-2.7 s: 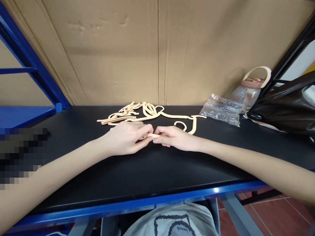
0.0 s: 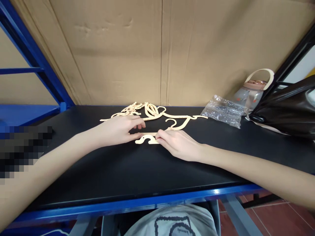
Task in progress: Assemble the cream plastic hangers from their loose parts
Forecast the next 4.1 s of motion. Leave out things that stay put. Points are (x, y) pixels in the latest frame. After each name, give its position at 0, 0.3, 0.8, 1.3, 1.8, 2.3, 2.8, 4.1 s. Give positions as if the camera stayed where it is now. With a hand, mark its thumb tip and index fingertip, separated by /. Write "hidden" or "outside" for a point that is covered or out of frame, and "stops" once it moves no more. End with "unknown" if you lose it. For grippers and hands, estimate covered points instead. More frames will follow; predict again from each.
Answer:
cream plastic hanger with hook: (172, 128) (171, 128) (170, 129) (165, 132) (165, 132) (165, 132) (170, 132) (156, 139)
cream hanger end piece: (153, 140) (161, 132) (161, 132) (159, 127) (161, 129) (183, 127) (195, 117) (190, 125)
left hand: (145, 134)/(143, 131) (157, 138)/(156, 139) (154, 134)/(152, 140) (153, 128)/(153, 132) (156, 134)/(155, 136) (172, 126)/(170, 130) (184, 136)/(188, 133) (179, 136)/(180, 134)
right hand: (159, 141)/(159, 143) (164, 131)/(163, 134) (164, 130)/(162, 134) (165, 126)/(160, 126) (165, 126)/(164, 130) (174, 133)/(187, 129) (194, 116)/(195, 122) (185, 127)/(186, 128)

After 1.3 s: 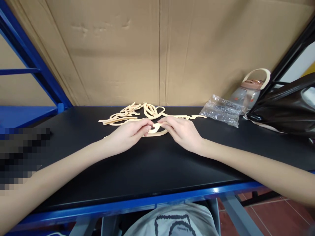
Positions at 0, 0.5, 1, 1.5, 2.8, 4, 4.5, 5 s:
cream plastic hanger with hook: (164, 132) (164, 132) (164, 132) (169, 132) (156, 139) (158, 141) stops
cream hanger end piece: (158, 127) (160, 129) (181, 126) (194, 117) (188, 124) (190, 128) (189, 131) (190, 131)
left hand: (151, 128)/(152, 132) (155, 134)/(154, 136) (171, 126)/(169, 130) (183, 135)/(187, 132) (178, 135)/(179, 133) (180, 141)/(185, 134) (180, 143)/(183, 137) (180, 143)/(183, 137)
right hand: (164, 126)/(159, 126) (164, 126)/(163, 130) (173, 132)/(186, 129) (192, 116)/(194, 121) (183, 127)/(185, 128) (184, 127)/(182, 131) (182, 133)/(185, 136) (183, 128)/(186, 132)

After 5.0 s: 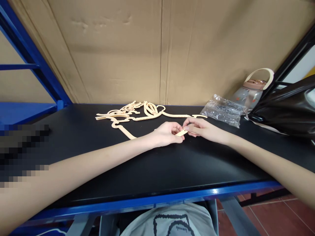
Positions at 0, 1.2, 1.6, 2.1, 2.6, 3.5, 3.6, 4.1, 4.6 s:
left hand: (180, 142)/(183, 136) (184, 142)/(184, 136) (184, 143)/(183, 137) (185, 142)/(182, 137) (184, 140)/(183, 134) (184, 137)/(181, 132) stops
right hand: (184, 128)/(186, 131) (185, 131)/(189, 133) (187, 133)/(189, 135) (188, 134)/(189, 135) (185, 131)/(188, 130) (185, 129)/(186, 128) (185, 129)/(186, 128) (185, 129)/(186, 129) (185, 135)/(185, 131)

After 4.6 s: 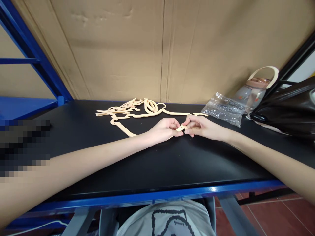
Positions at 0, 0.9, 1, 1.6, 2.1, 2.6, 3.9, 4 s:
cream plastic hanger with hook: (157, 140) (156, 140) (156, 140) (156, 139) (156, 139) (156, 139) (149, 135) (149, 134)
right hand: (185, 133)/(185, 128) (183, 132)/(184, 129) (183, 131)/(184, 129) (184, 130)/(184, 131) (183, 133)/(184, 132) (181, 135)/(187, 132) (183, 137)/(190, 136) (184, 137)/(190, 136)

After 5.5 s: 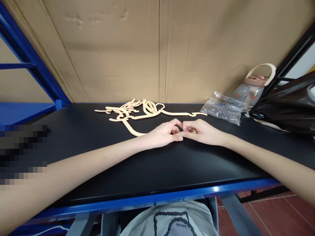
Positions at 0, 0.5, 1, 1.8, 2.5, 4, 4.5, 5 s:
cream plastic hanger with hook: (149, 135) (147, 138) (153, 108) (161, 110) (161, 111) (163, 110) stops
cream hanger end piece: (192, 131) (191, 131) (202, 113) (198, 115) stops
left hand: (184, 137)/(184, 132) (185, 134)/(184, 126) (161, 119)/(163, 98) (138, 110)/(134, 113) (142, 118)/(137, 120) (137, 122)/(131, 122) (141, 120)/(133, 120) (140, 118)/(133, 122)
right hand: (180, 134)/(191, 135) (183, 135)/(183, 134) (194, 112)/(194, 111) (190, 116)/(191, 115) (189, 117)/(190, 116) (189, 117)/(192, 118) stops

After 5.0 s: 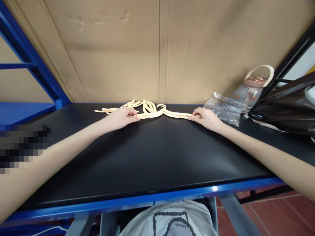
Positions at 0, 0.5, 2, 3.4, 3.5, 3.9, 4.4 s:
cream plastic hanger with hook: (163, 110) (163, 111) (165, 111) (169, 101) (169, 101) (169, 108) (168, 109)
cream hanger end piece: (198, 117) (198, 116) (198, 115) (204, 109) (205, 109) (203, 114) (203, 116)
complete cream plastic hanger: (163, 113) (163, 113) (170, 113) stops
left hand: (140, 118)/(133, 122) (140, 117)/(128, 120) (136, 117)/(133, 117) (137, 112)/(134, 111) (135, 112)/(133, 109) (138, 124)/(131, 117) (135, 123)/(131, 117)
right hand: (189, 117)/(194, 119) (189, 117)/(194, 119) (190, 116)/(193, 117) (196, 109)/(200, 112) (197, 109)/(200, 111) (194, 113)/(200, 117) (194, 116)/(200, 119)

